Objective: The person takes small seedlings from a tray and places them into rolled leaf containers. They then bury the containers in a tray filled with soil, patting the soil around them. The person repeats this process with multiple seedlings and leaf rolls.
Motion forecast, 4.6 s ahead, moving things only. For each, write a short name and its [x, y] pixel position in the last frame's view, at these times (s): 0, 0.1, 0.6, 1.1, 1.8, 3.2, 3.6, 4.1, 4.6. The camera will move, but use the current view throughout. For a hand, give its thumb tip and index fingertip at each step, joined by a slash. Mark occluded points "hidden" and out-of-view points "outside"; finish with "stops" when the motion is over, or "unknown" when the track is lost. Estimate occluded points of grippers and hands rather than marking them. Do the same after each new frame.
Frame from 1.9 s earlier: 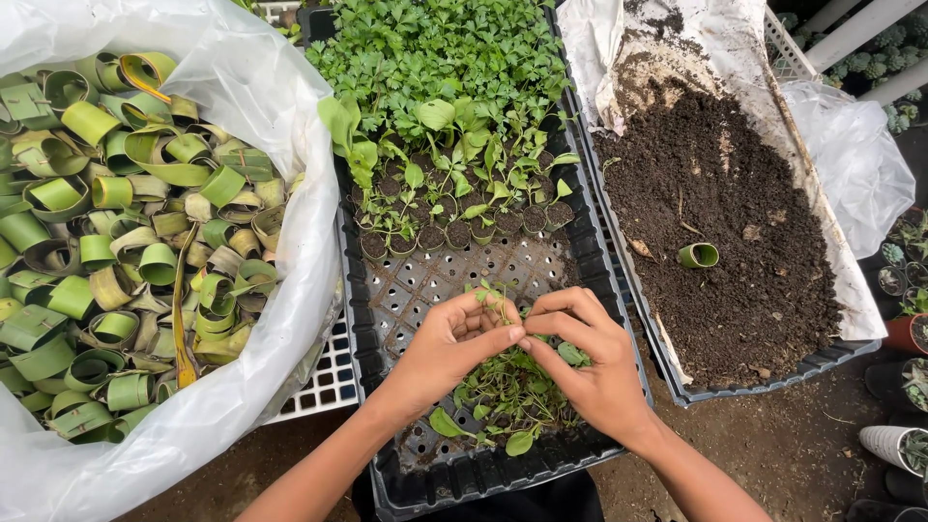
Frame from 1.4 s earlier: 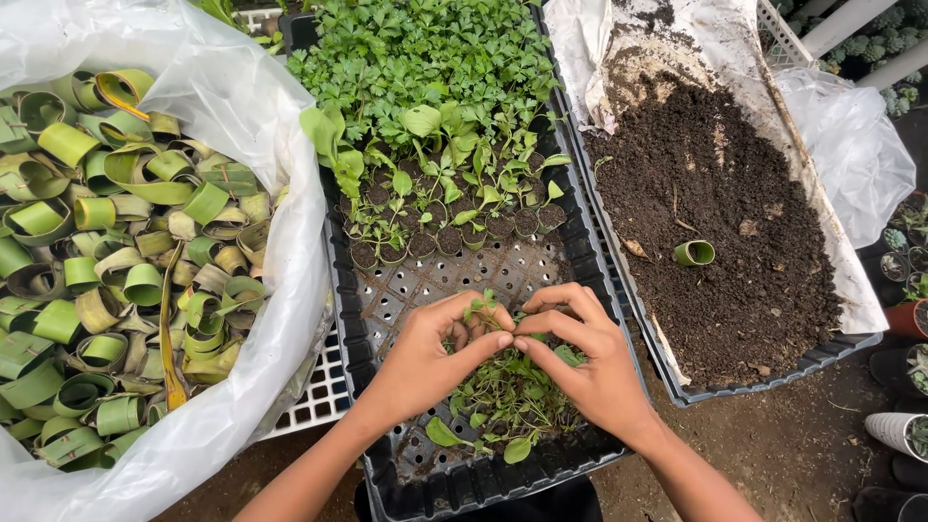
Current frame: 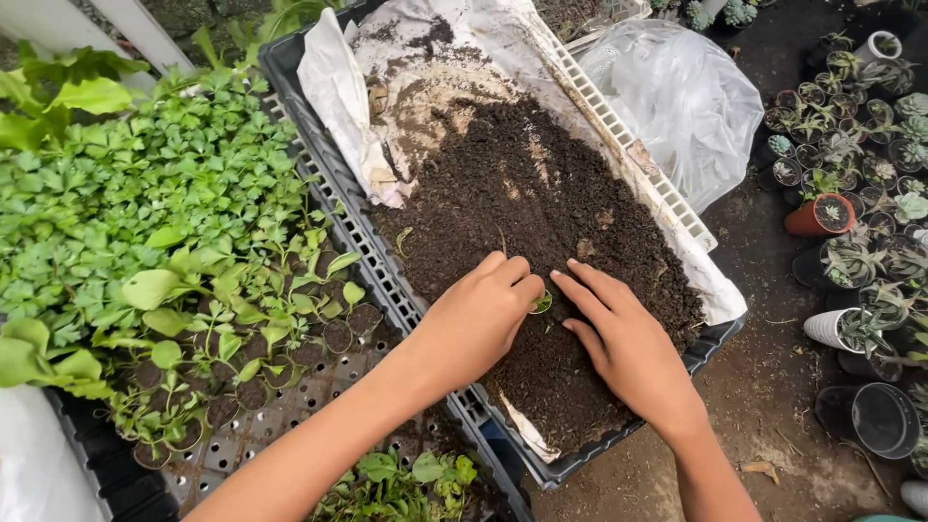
small green seedling: [539, 303] [539, 300] [532, 298] [529, 280] stops
left hand: [521, 300]/[522, 309] [533, 298]/[530, 302] [524, 298]/[534, 295] [522, 300]/[540, 269] [516, 302]/[534, 271] [527, 297]/[525, 291] stops
right hand: [566, 325]/[555, 276] [567, 318]/[557, 275] [577, 315]/[555, 279] [578, 301]/[567, 276] [542, 311]/[531, 285] [540, 324]/[536, 293] [565, 292]/[538, 257] [563, 307]/[549, 287] [555, 310]/[539, 286]

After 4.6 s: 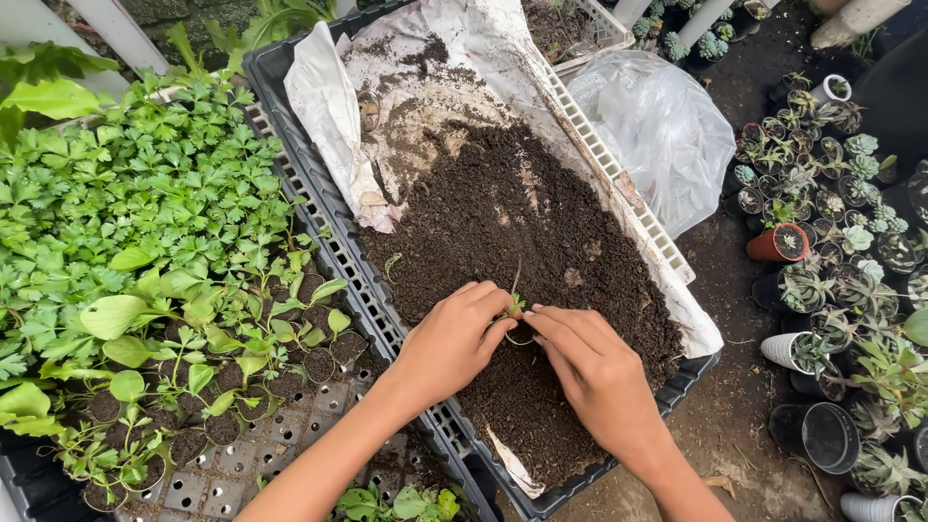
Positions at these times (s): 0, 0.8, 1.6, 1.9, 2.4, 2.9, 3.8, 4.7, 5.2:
right hand: [541, 343]/[526, 319] [526, 352]/[523, 320] [525, 361]/[520, 323] [530, 360]/[523, 326] [522, 359]/[513, 326] [525, 363]/[523, 329] [550, 353]/[546, 317] [565, 340]/[552, 315] [531, 354]/[523, 324]

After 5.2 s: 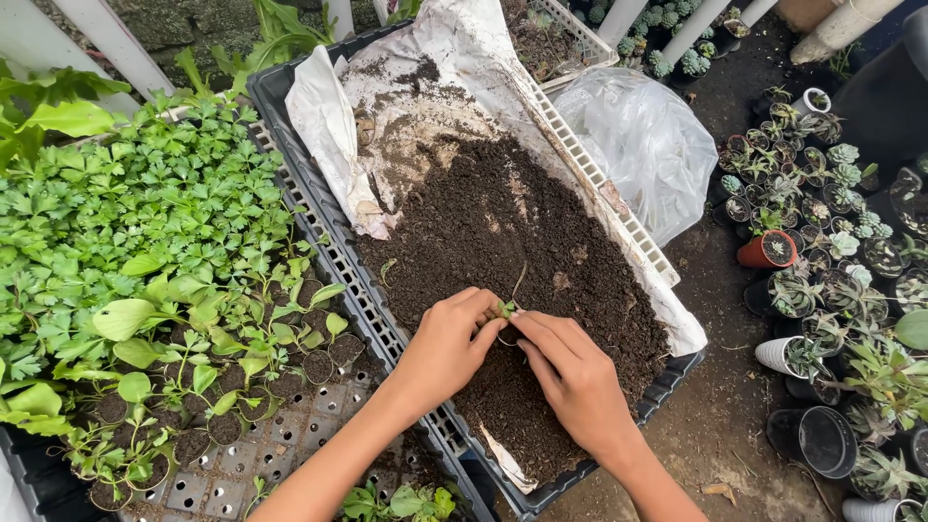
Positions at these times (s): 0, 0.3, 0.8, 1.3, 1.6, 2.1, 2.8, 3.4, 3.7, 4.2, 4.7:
right hand: [522, 350]/[514, 321] [518, 366]/[514, 327] [516, 364]/[508, 319] [512, 368]/[512, 321] [511, 373]/[506, 331] [512, 363]/[501, 327] [519, 368]/[520, 325] [538, 345]/[534, 327] [520, 347]/[515, 325] [552, 343]/[548, 313] [520, 353]/[524, 318]

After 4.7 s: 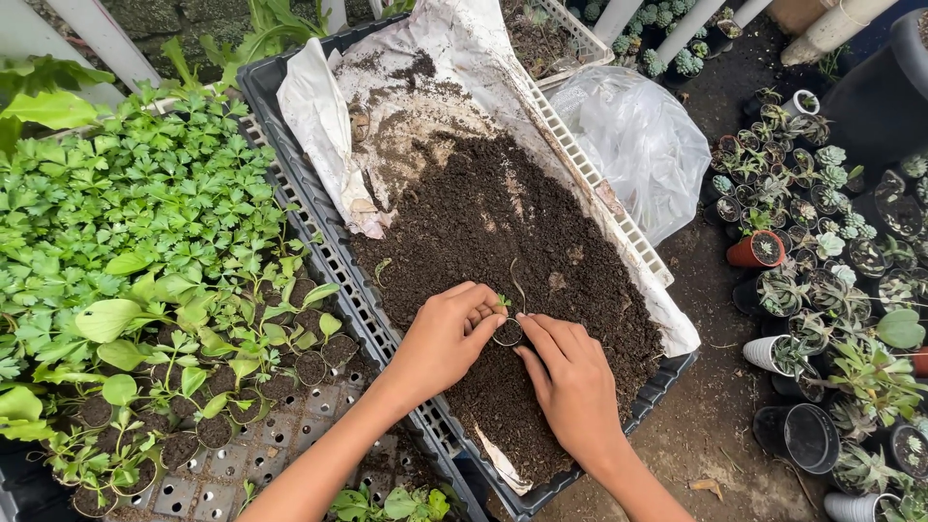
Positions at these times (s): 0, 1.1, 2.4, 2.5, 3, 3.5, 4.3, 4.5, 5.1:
left hand: [503, 317]/[503, 321] [498, 311]/[500, 321] [498, 310]/[500, 321] [498, 310]/[499, 320] [497, 310]/[500, 319] [502, 310]/[502, 321] [502, 311]/[502, 320] [500, 311]/[503, 317] [460, 321]/[470, 307]
right hand: [517, 354]/[522, 318] [517, 368]/[504, 332] [504, 394]/[507, 322] [512, 382]/[506, 320] [505, 381]/[498, 331] [512, 383]/[512, 323] [514, 374]/[511, 326] [516, 354]/[517, 316] [501, 350]/[504, 318]

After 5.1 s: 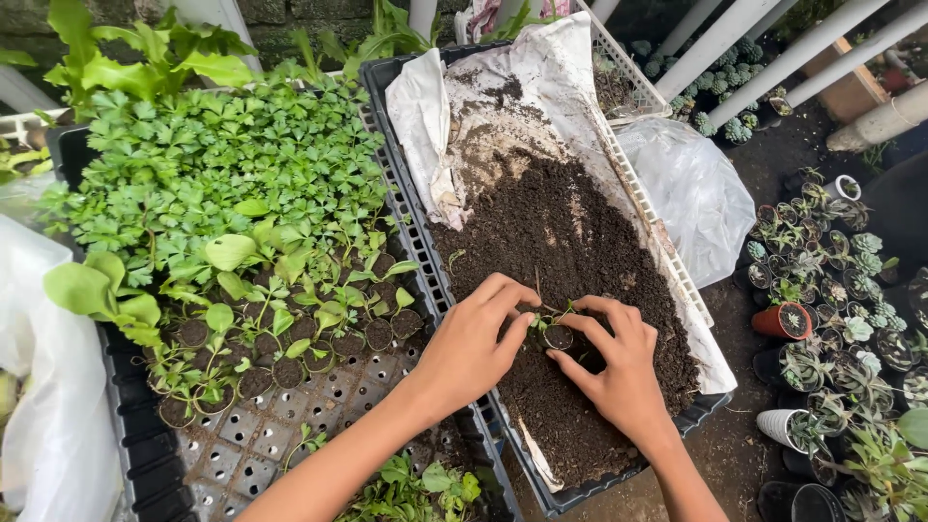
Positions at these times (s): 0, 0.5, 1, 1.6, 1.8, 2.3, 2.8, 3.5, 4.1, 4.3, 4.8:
small green seedling: [548, 319] [419, 361] [239, 419] [173, 423] hidden hidden hidden hidden hidden hidden hidden
rolled green leaf container: [558, 338] [440, 371] [279, 417] [218, 438] [208, 442] [198, 441] stops
left hand: [531, 315]/[539, 305] [478, 373]/[479, 362] [254, 469]/[264, 436] [211, 469]/[209, 418] [198, 470]/[194, 415] [190, 466]/[187, 423] [192, 466]/[192, 422] outside/[157, 461] outside outside outside
right hand: [551, 354]/[559, 325] [490, 369]/[491, 338] [282, 440]/[275, 398] [223, 456]/[214, 418] [226, 455]/[210, 419] [204, 452]/[198, 424] [205, 447]/[207, 413] [201, 479]/[200, 447] outside outside outside

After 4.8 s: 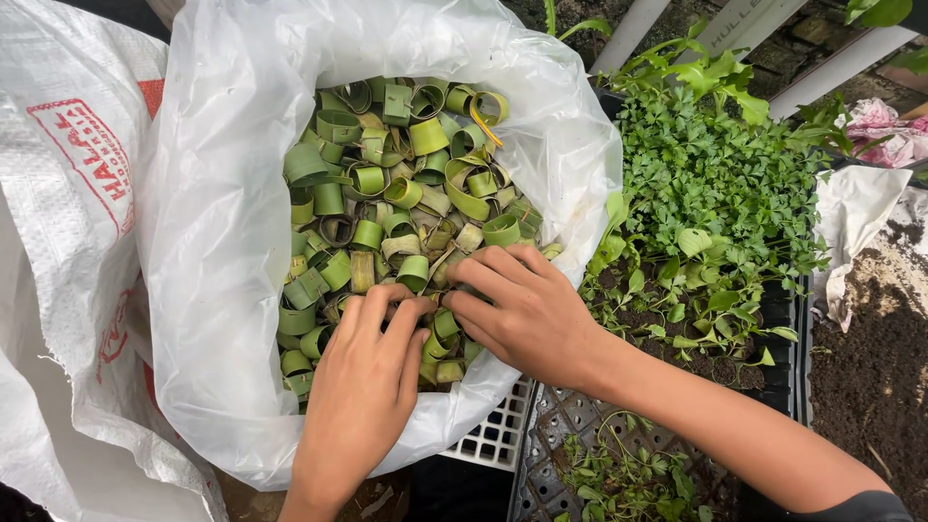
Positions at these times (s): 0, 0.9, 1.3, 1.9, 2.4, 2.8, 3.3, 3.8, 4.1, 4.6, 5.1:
rolled green leaf container: [445, 322] [508, 328] [561, 349] [655, 392] [732, 430] [782, 461] [822, 483] [867, 495] [861, 499] [847, 484] [860, 492]
left hand: [422, 332]/[425, 313] [496, 348]/[507, 345] [556, 352]/[567, 370] [660, 372]/[655, 385] [745, 451]/[764, 429] [767, 457]/[768, 454] [809, 458]/[825, 464] [849, 478]/[864, 482] [843, 486]/[853, 491] [835, 470]/[838, 476] [839, 477]/[859, 483]
right hand: [452, 305]/[463, 304] [531, 320]/[548, 331] [630, 372]/[630, 357] [725, 426]/[688, 400] [772, 449]/[772, 439] [822, 492]/[815, 474] [868, 507]/[853, 498] [894, 520]/[887, 504] outside/[906, 512] [875, 509]/[873, 509] [887, 514]/[886, 508]

